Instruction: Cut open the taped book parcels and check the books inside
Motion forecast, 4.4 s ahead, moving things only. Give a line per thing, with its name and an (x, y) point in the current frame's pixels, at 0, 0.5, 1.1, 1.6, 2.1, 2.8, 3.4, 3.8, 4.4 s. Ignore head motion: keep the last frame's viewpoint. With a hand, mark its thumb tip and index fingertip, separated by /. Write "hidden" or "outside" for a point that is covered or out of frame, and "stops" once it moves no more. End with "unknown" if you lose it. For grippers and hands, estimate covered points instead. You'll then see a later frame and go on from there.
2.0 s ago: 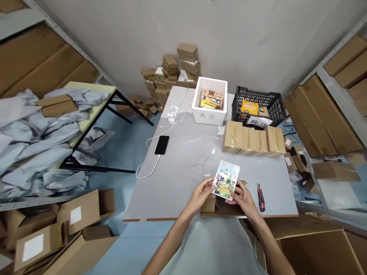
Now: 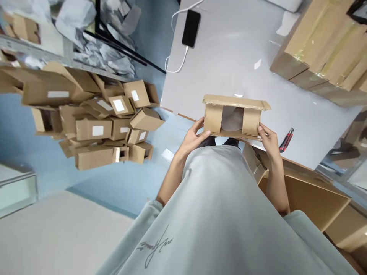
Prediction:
opened cardboard box: (233, 118) (175, 112) (123, 126) (111, 132) stops
left hand: (212, 131)/(207, 118) (125, 135)/(131, 136) (74, 152)/(82, 153) (60, 155)/(67, 156) (72, 153)/(72, 155) (94, 136)/(96, 126) (179, 148)/(185, 138) (249, 131)/(255, 125) (344, 113)/(340, 107)
right hand: (259, 126)/(256, 122) (161, 131)/(173, 117) (72, 123)/(88, 115) (53, 127)/(65, 122) (66, 130)/(76, 126) (96, 145)/(117, 139) (209, 176)/(216, 167) (272, 166)/(277, 160) (341, 88)/outside

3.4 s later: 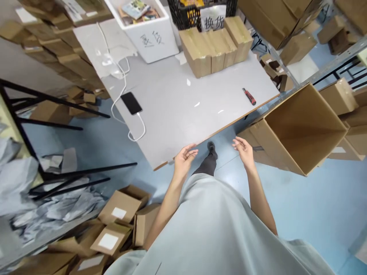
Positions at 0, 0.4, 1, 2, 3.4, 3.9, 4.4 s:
taped cardboard parcel with white labels: (239, 37) (239, 37) (239, 37) (244, 70) (201, 102) (204, 108) (202, 99)
left hand: (197, 153)/(194, 146) (219, 91)/(218, 88) (241, 42)/(238, 44) (221, 75)/(218, 77) (192, 115)/(187, 116) (186, 122)/(188, 123) (198, 118)/(195, 118)
right hand: (235, 141)/(234, 139) (252, 92)/(253, 92) (229, 44)/(244, 36) (246, 89)/(260, 73) (214, 97)/(215, 101) (222, 98)/(222, 105) (220, 102)/(220, 103)

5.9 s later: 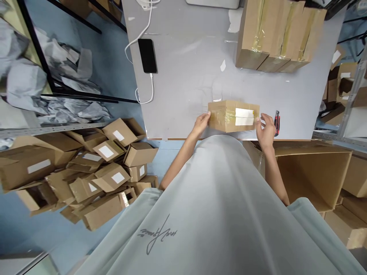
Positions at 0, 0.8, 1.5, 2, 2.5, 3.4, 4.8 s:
taped cardboard parcel with white labels: (233, 116) (224, 115) (240, 117) (230, 118) (229, 109) (224, 116) (226, 112)
right hand: (256, 118)/(256, 113) (236, 118)/(235, 116) (259, 119)/(256, 113) (251, 115)/(248, 113) (254, 111)/(250, 110) (246, 110)/(243, 111) (253, 109)/(249, 107)

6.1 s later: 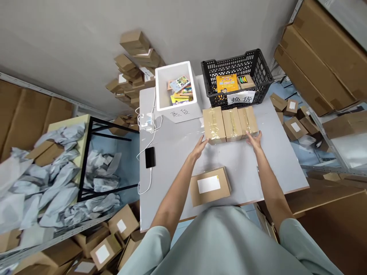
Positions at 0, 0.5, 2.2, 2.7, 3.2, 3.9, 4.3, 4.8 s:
taped cardboard parcel with white labels: (210, 186) (210, 186) (220, 179) (213, 178) (219, 182) (211, 179) stops
row of three taped cardboard parcels: (231, 124) (245, 120) (249, 111) stops
red and black utility knife: (263, 180) (263, 180) (236, 179) (234, 183) (234, 188) (194, 189) (190, 191) (187, 194)
left hand: (210, 138)/(205, 135) (225, 135)/(221, 132) (202, 199)/(201, 181) (187, 197)/(194, 183) (190, 196)/(198, 189) (192, 198)/(193, 181) stops
right hand: (246, 130)/(259, 128) (261, 126)/(269, 128) (232, 176)/(239, 176) (230, 179)/(238, 180) (228, 177)/(233, 182) (197, 191)/(201, 181) (196, 190)/(197, 186) (193, 195)/(191, 188)

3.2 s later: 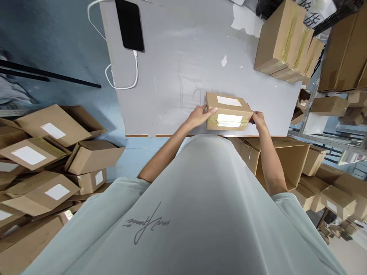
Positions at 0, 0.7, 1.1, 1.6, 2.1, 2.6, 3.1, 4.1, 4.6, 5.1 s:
taped cardboard parcel with white labels: (228, 112) (225, 105) (226, 103) (227, 103) (228, 101) (227, 100) (223, 99) (218, 102) (221, 101) (246, 108)
red and black utility knife: (252, 118) (235, 99) (223, 101) (220, 102) (217, 100) (217, 101) (237, 101) (263, 102) (257, 106) (275, 108)
left hand: (215, 108)/(213, 108) (215, 112)/(212, 96) (215, 111)/(212, 95) (214, 110)/(212, 94) (214, 110)/(212, 93) (213, 109)/(212, 93) (216, 109)/(212, 91) (219, 107)/(211, 92) (208, 113)/(200, 92) (237, 113)/(231, 101)
right hand: (246, 108)/(251, 114) (237, 103)/(235, 96) (228, 103)/(224, 101) (225, 107)/(218, 100) (214, 108)/(215, 100) (221, 106)/(218, 99) (219, 102)/(218, 106) (259, 107)/(260, 109) (252, 108)/(250, 112) (272, 111)/(270, 103)

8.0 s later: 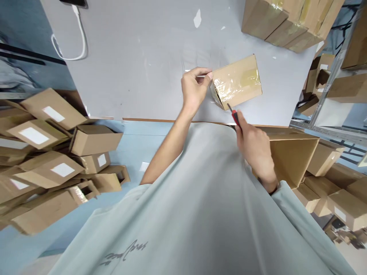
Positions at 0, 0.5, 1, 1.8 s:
taped cardboard parcel with white labels: (236, 82) (234, 86) (234, 93) (233, 92)
red and black utility knife: (235, 116) (262, 92) (255, 107) (254, 104)
left hand: (217, 72)/(214, 71) (219, 85)/(217, 68) (254, 99)/(254, 88) (254, 102)/(250, 96)
right hand: (239, 127)/(238, 109) (259, 94)/(255, 103) (253, 111)/(248, 115) (252, 109)/(258, 97)

